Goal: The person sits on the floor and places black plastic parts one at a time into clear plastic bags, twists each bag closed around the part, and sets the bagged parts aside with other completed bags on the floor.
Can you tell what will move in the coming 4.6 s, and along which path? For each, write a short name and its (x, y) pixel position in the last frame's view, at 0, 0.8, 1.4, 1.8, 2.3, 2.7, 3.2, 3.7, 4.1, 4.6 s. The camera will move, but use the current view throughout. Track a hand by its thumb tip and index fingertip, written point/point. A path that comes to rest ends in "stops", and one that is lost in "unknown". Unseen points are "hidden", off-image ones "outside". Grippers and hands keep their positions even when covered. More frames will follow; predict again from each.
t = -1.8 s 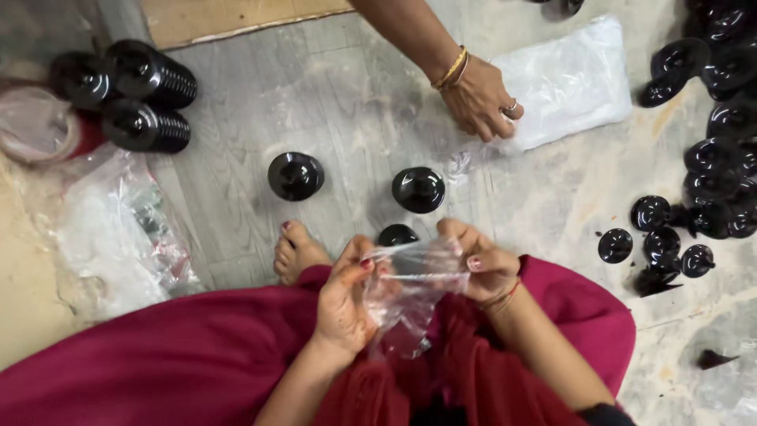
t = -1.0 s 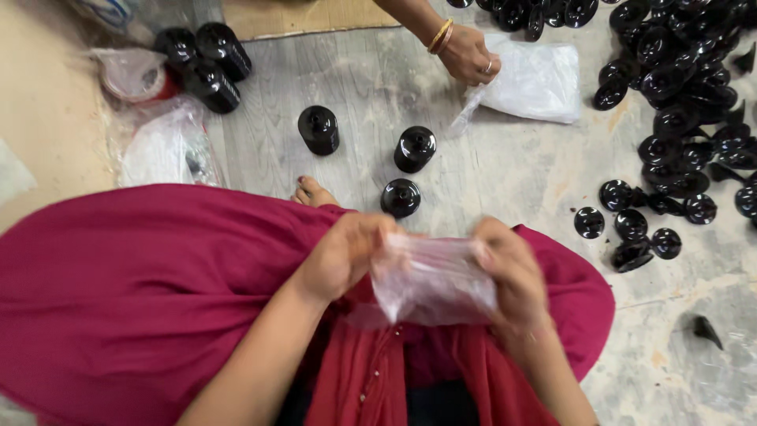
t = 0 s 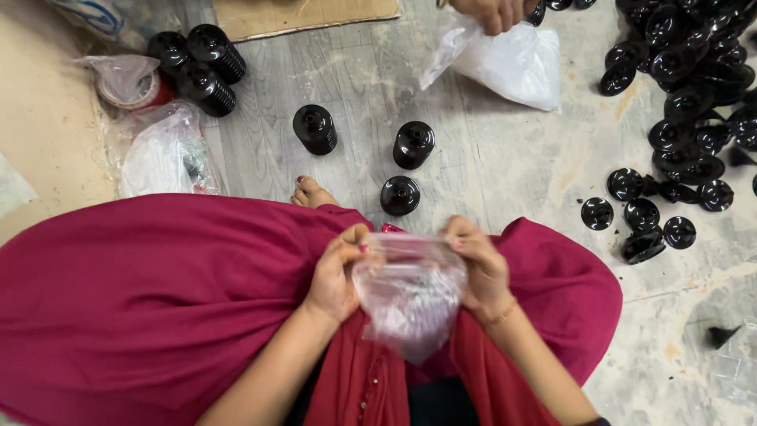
clear plastic bag: (408, 296) (444, 282) (462, 297) outside outside outside outside outside outside outside
stack of black plastic parts: (400, 195) (400, 195) (464, 292) outside outside outside outside outside outside outside
left hand: (366, 251)/(361, 250) (419, 239)/(411, 238) (450, 229)/(450, 235) (638, 326)/(645, 360) (746, 421)/outside outside outside outside outside outside
right hand: (457, 244)/(452, 245) (467, 237)/(465, 237) (506, 250)/(489, 245) (654, 327)/(632, 330) outside outside outside outside outside outside

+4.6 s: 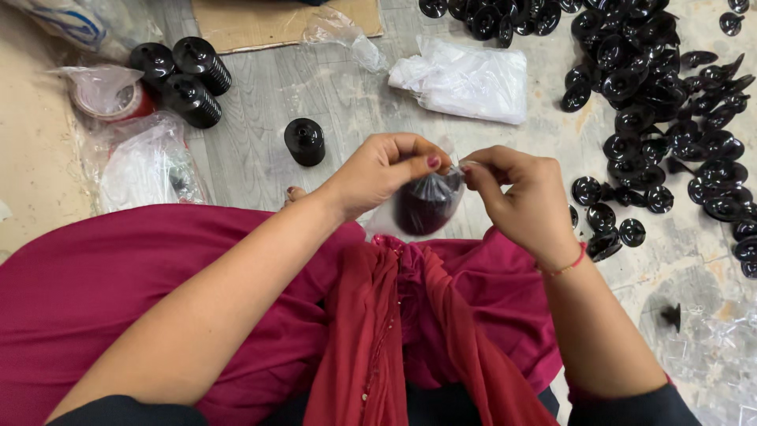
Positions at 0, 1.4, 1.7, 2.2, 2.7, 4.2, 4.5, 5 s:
clear plastic bag: (423, 204) (399, 192) (401, 182) (417, 154) (466, 115) (378, 152) (397, 151) (445, 116)
stack of black plastic parts: (426, 205) (401, 189) (402, 178) (415, 151) (469, 107) (374, 149) (395, 146) (442, 109)
left hand: (430, 159)/(441, 165) (412, 144)/(418, 142) (411, 146)/(415, 140) (430, 115)/(427, 112) (475, 78)/(482, 79) (391, 136)/(403, 132) (412, 134)/(423, 134) (453, 91)/(459, 89)
right hand: (469, 167)/(466, 163) (426, 146)/(427, 143) (425, 159)/(428, 127) (430, 154)/(424, 132) (497, 91)/(491, 94) (413, 127)/(409, 105) (430, 140)/(424, 125) (477, 102)/(479, 96)

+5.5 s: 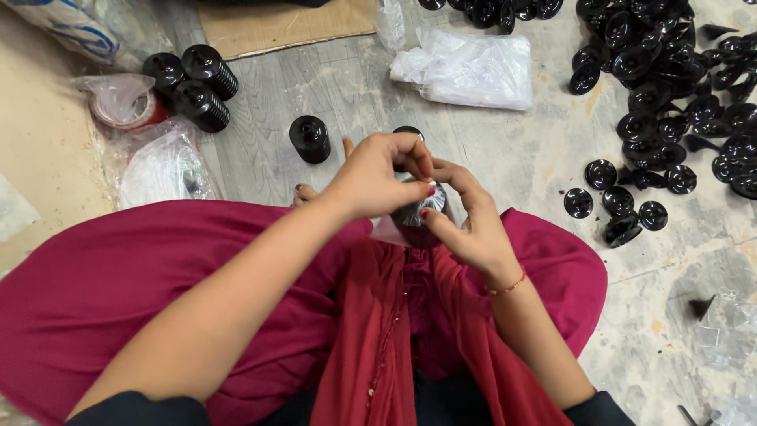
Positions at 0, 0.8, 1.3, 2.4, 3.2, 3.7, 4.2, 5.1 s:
clear plastic bag: (416, 217) (511, 181) (545, 145) outside outside outside outside outside
stack of black plastic parts: (419, 218) (511, 178) (545, 143) outside outside outside outside outside
large white pack of plastic bags: (471, 70) (471, 70) (471, 70) (471, 70) (471, 70) (471, 70) (471, 70) outside
left hand: (430, 190)/(425, 175) (534, 155)/(534, 157) (525, 131)/(546, 107) (508, 17)/(489, 17) (543, 95)/(543, 91) (541, 96)/(543, 93) (531, 4)/outside (555, 19)/(573, 7)
right hand: (429, 213)/(424, 174) (536, 163)/(533, 165) (560, 136)/(565, 130) outside outside outside outside (566, 16)/(558, 32)

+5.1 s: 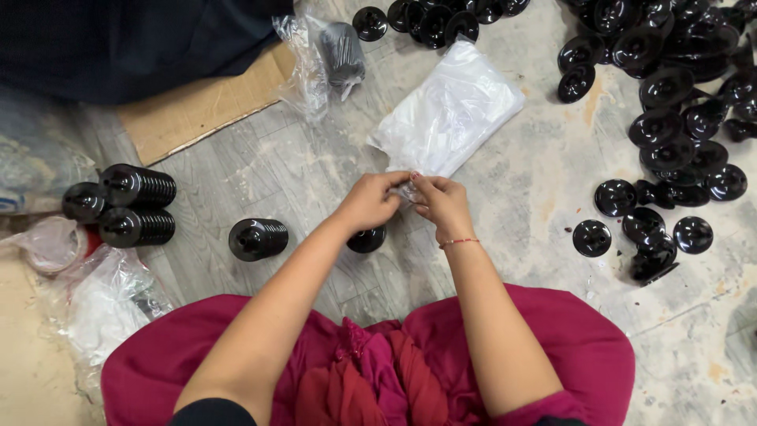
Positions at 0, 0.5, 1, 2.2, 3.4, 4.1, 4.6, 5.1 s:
large white pack of plastic bags: (450, 115) (450, 79) (464, 42) outside outside outside outside outside
left hand: (395, 193)/(415, 173) (402, 141)/(406, 118) (413, 110)/(419, 95) outside outside outside outside outside
right hand: (415, 175)/(415, 185) (429, 135)/(427, 143) (435, 100)/(432, 99) outside outside outside outside outside

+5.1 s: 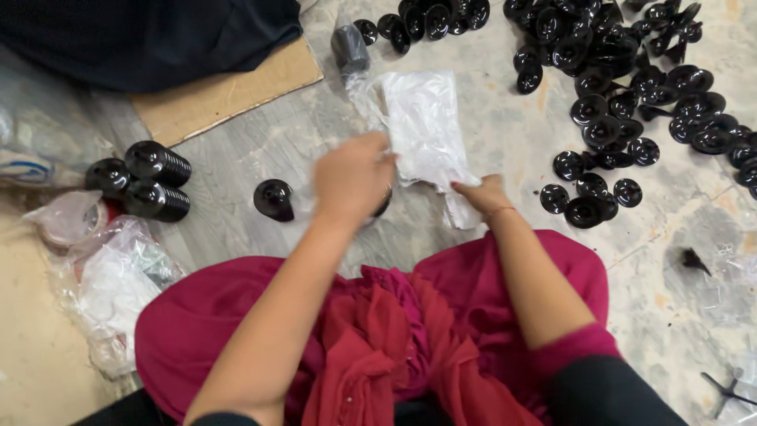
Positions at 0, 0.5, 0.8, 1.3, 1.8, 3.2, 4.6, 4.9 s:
large white pack of plastic bags: (423, 128) (424, 123) (437, 136) (453, 115) (417, 242) stops
small white bundle of plastic bags: (365, 201) (378, 181) (385, 178) (380, 154) (416, 180) (395, 278) (358, 362) (361, 372)
left hand: (395, 158)/(383, 155) (437, 160)/(435, 162) (454, 182)/(452, 177) (332, 141)/(304, 120) (373, 176)/(352, 160) (433, 275)/(434, 284) (337, 298)/(338, 284) (355, 312)/(354, 305)
right hand: (444, 178)/(481, 173) (445, 161)/(440, 155) (464, 146)/(454, 123) (479, 128)/(471, 134) (458, 159)/(425, 157) (429, 274)/(454, 275) (395, 343)/(384, 331) (381, 274)/(398, 232)

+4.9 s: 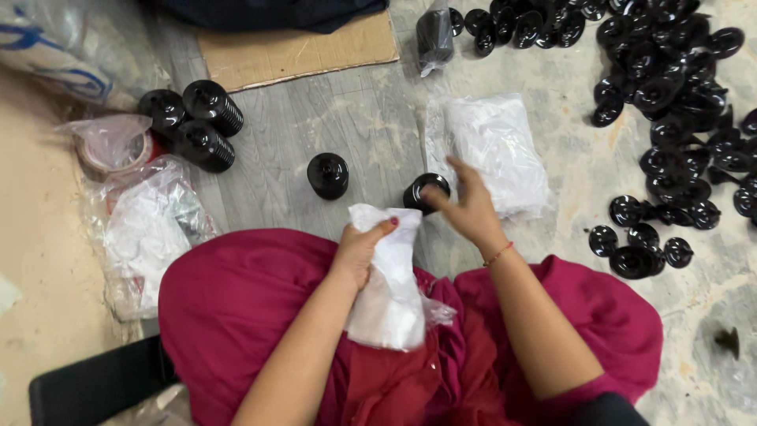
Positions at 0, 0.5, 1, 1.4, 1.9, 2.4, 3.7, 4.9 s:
small white bundle of plastic bags: (387, 278) (360, 289) (356, 239) (373, 224) (378, 255) (365, 304) (344, 305) (295, 305)
crumpled clear plastic bag: (438, 136) (427, 140) (362, 219) (382, 212) (373, 309) (375, 362) (383, 281) (341, 299)
left hand: (395, 221)/(392, 218) (344, 236)/(352, 228) (345, 205)/(349, 191) (364, 197)/(364, 175) (369, 207)/(377, 204) (364, 243)/(363, 252) (346, 228)/(358, 237) (310, 241)/(312, 244)
right hand: (428, 191)/(451, 157) (441, 155)/(448, 150) (354, 253)/(339, 237) (352, 283)/(350, 251) (376, 259)/(380, 233) (391, 281)/(408, 238) (407, 222)/(401, 225) (381, 242)/(378, 234)

